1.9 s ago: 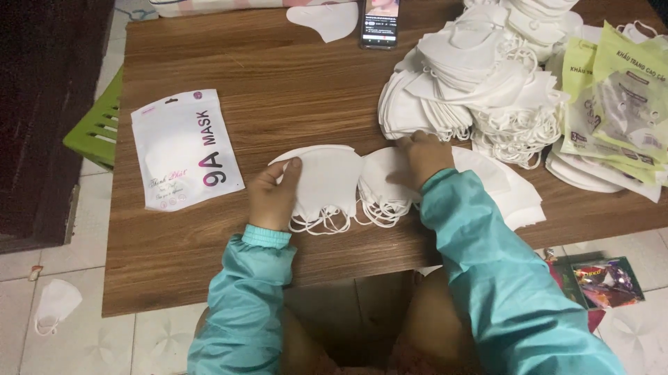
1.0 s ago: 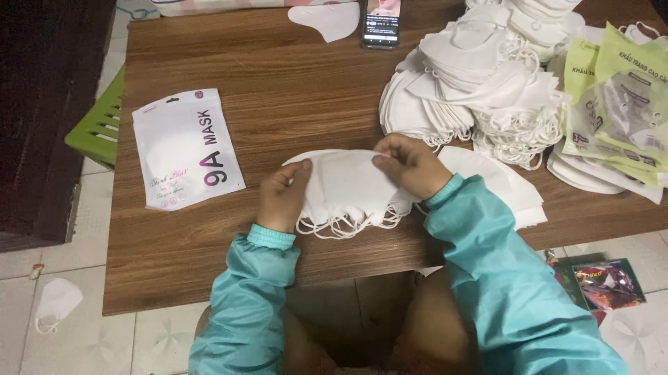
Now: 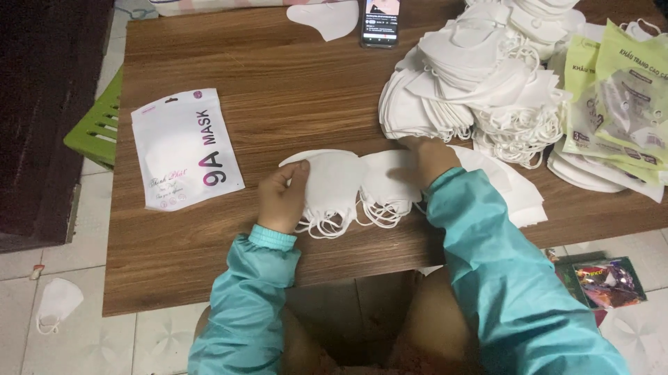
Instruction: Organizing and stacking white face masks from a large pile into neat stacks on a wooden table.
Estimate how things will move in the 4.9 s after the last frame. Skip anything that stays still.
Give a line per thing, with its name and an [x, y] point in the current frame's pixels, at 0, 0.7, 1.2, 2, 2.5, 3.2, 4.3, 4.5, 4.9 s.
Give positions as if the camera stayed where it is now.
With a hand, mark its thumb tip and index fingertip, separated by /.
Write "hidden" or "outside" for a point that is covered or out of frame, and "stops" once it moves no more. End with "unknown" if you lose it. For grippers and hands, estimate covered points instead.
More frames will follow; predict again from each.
white face mask: [389, 177] [387, 162] [353, 184] hidden hidden hidden hidden hidden hidden
white face mask: hidden hidden hidden [386, 180] [386, 180] [387, 175] [350, 191] [347, 190] hidden
left hand: [300, 166]/[309, 166] [296, 164]/[306, 164] [308, 166]/[318, 166] [307, 167]/[312, 164] [302, 166]/[311, 164] [302, 165]/[309, 162] [316, 169]/[322, 168] [318, 171]/[322, 169] [305, 167]/[311, 163]
right hand: [394, 172]/[402, 143] [406, 147]/[406, 139] [376, 162]/[377, 156] [376, 168]/[384, 154] [396, 180]/[394, 145] [400, 165]/[400, 150] [361, 174]/[362, 170] [362, 178]/[363, 170] [399, 177]/[399, 149]

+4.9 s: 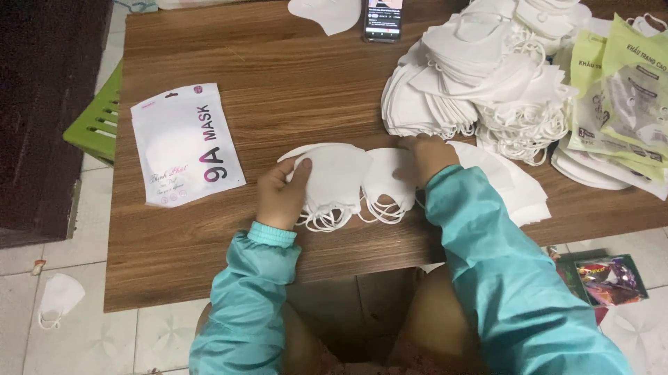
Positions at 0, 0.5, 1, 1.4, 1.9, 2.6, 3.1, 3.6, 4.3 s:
stack of white face masks: [329, 179] [328, 180] [331, 183] [323, 193] [332, 188] [331, 189] [329, 188] [329, 190] [348, 197]
white face mask: [389, 174] [389, 174] [388, 143] [362, 180] hidden hidden hidden hidden hidden
white face mask: hidden hidden hidden hidden [388, 179] [388, 179] [395, 141] [401, 137] [378, 163]
left hand: [305, 163]/[311, 160] [307, 165]/[311, 160] [305, 167]/[313, 148] [312, 173]/[319, 165] [308, 166]/[309, 165] [307, 169]/[310, 168] [303, 169]/[305, 167] [306, 168]/[307, 165] [333, 162]/[336, 159]
right hand: [400, 174]/[400, 145] [402, 171]/[405, 151] [413, 130]/[412, 123] [386, 157]/[380, 153] [385, 160]/[385, 153] [401, 171]/[404, 153] [414, 134]/[419, 121] [423, 123]/[421, 118] [401, 145]/[402, 144]

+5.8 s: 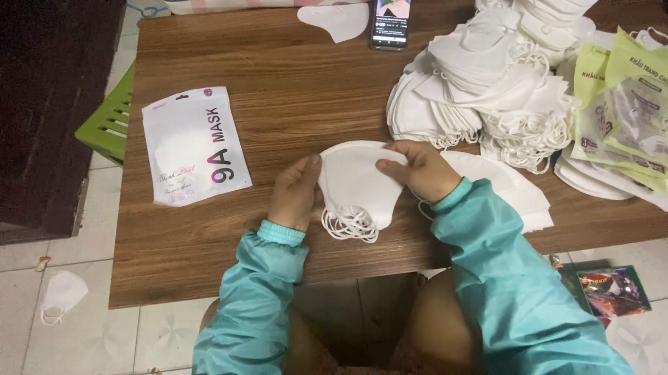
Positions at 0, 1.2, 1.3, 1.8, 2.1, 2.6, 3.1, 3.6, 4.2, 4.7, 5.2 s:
stack of white face masks: [358, 185] [309, 158] [304, 154] [304, 157] [315, 164] [321, 173] [326, 183] [332, 179] [329, 176] [324, 176] [328, 184]
small stack of white face masks: hidden [364, 193] [362, 193] [364, 193] [387, 185] [396, 192] stops
white face mask: hidden hidden hidden hidden hidden [391, 176] [366, 190] hidden hidden hidden hidden
white face mask: hidden hidden hidden hidden hidden hidden hidden [397, 179] [397, 177] [377, 177] [359, 186]
left hand: [309, 163]/[323, 160] [291, 160]/[293, 142] [284, 157]/[285, 139] [285, 156]/[286, 140] [297, 160]/[299, 145] [308, 164]/[311, 153] [332, 172]/[330, 167] [314, 166]/[317, 165] [310, 164]/[314, 163] [313, 164]/[314, 163] [322, 169]/[326, 169]
right hand: [380, 167]/[379, 163] [363, 177]/[369, 153] [357, 188]/[365, 152] [373, 201]/[381, 149] [400, 185]/[410, 146] [406, 166]/[405, 150] [378, 177]/[376, 166] [401, 174]/[403, 146] [407, 158]/[404, 147] [392, 154]/[391, 146] [377, 166]/[377, 161]

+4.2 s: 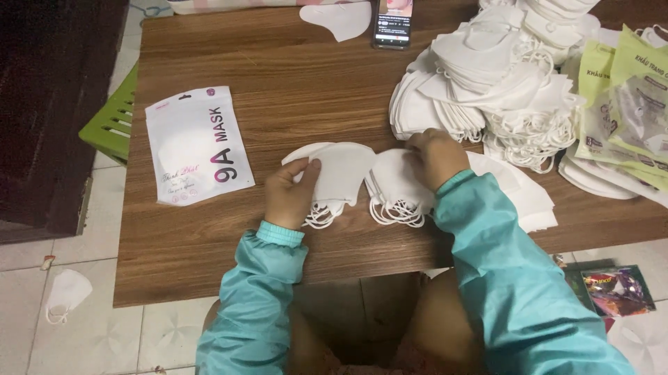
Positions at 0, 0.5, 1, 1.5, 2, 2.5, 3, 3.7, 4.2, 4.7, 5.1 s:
white face mask: [401, 176] [381, 176] [362, 185] [358, 187] hidden hidden hidden hidden hidden hidden hidden
white face mask: hidden hidden hidden hidden [395, 178] [395, 178] [396, 178] [391, 173] [365, 193] hidden hidden
left hand: [314, 163]/[318, 162] [316, 163]/[318, 162] [325, 168]/[329, 168] [330, 170]/[332, 170] [308, 161]/[312, 158] [308, 160]/[314, 158] [307, 161]/[312, 157] [305, 159]/[310, 157] [336, 176]/[336, 174] [310, 162]/[314, 159] [313, 164]/[318, 160]
right hand: [411, 157]/[408, 146] [395, 153]/[395, 145] [381, 165]/[381, 160] [373, 169]/[373, 163] [402, 182]/[399, 148] [400, 184]/[401, 147] [403, 181]/[402, 159] [399, 160]/[399, 151] [370, 177]/[372, 171] [397, 174]/[401, 148] [398, 184]/[401, 149]

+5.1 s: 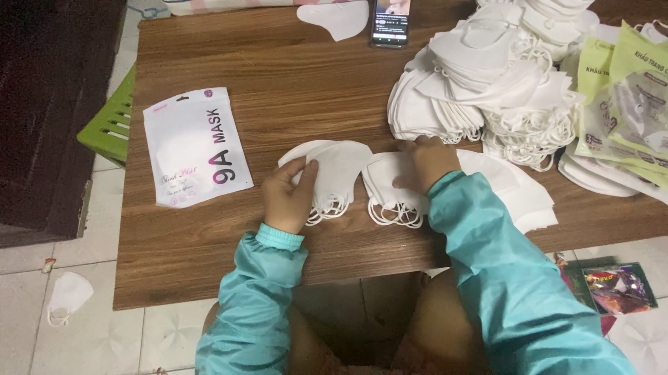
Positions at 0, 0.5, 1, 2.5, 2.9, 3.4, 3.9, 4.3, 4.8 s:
stack of white face masks: [332, 174] [324, 163] [322, 162] [334, 194] [326, 174] [327, 175] [326, 175] [323, 179] [333, 190]
white face mask: [395, 177] [395, 165] [395, 176] [363, 195] hidden hidden hidden hidden hidden
white face mask: hidden hidden hidden hidden [391, 176] [391, 176] [392, 172] [376, 177] [359, 191]
left hand: [311, 164]/[316, 160] [297, 158]/[301, 153] [298, 159]/[302, 152] [341, 182]/[338, 179] [305, 165]/[309, 160] [309, 164]/[313, 160] [307, 164]/[311, 159] [316, 167]/[316, 164] [332, 173]/[332, 173]
right hand: [397, 183]/[400, 148] [412, 150]/[410, 139] [403, 178]/[406, 154] [364, 185]/[364, 178] [398, 173]/[396, 146] [396, 183]/[401, 150] [403, 158]/[406, 144] [389, 166]/[389, 160] [366, 183]/[369, 177]

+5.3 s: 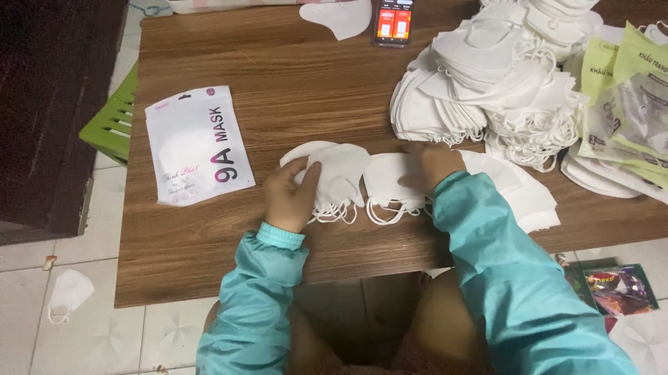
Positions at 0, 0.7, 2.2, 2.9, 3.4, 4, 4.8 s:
white face mask: [394, 177] [397, 159] hidden hidden hidden hidden hidden
white face mask: hidden hidden [390, 178] [392, 172] [396, 149] [361, 185] hidden
right hand: [403, 181]/[404, 149] [419, 145]/[415, 135] [401, 178]/[407, 158] [417, 148]/[416, 146] [425, 138]/[422, 129] [387, 165]/[385, 162] [398, 183]/[398, 151]

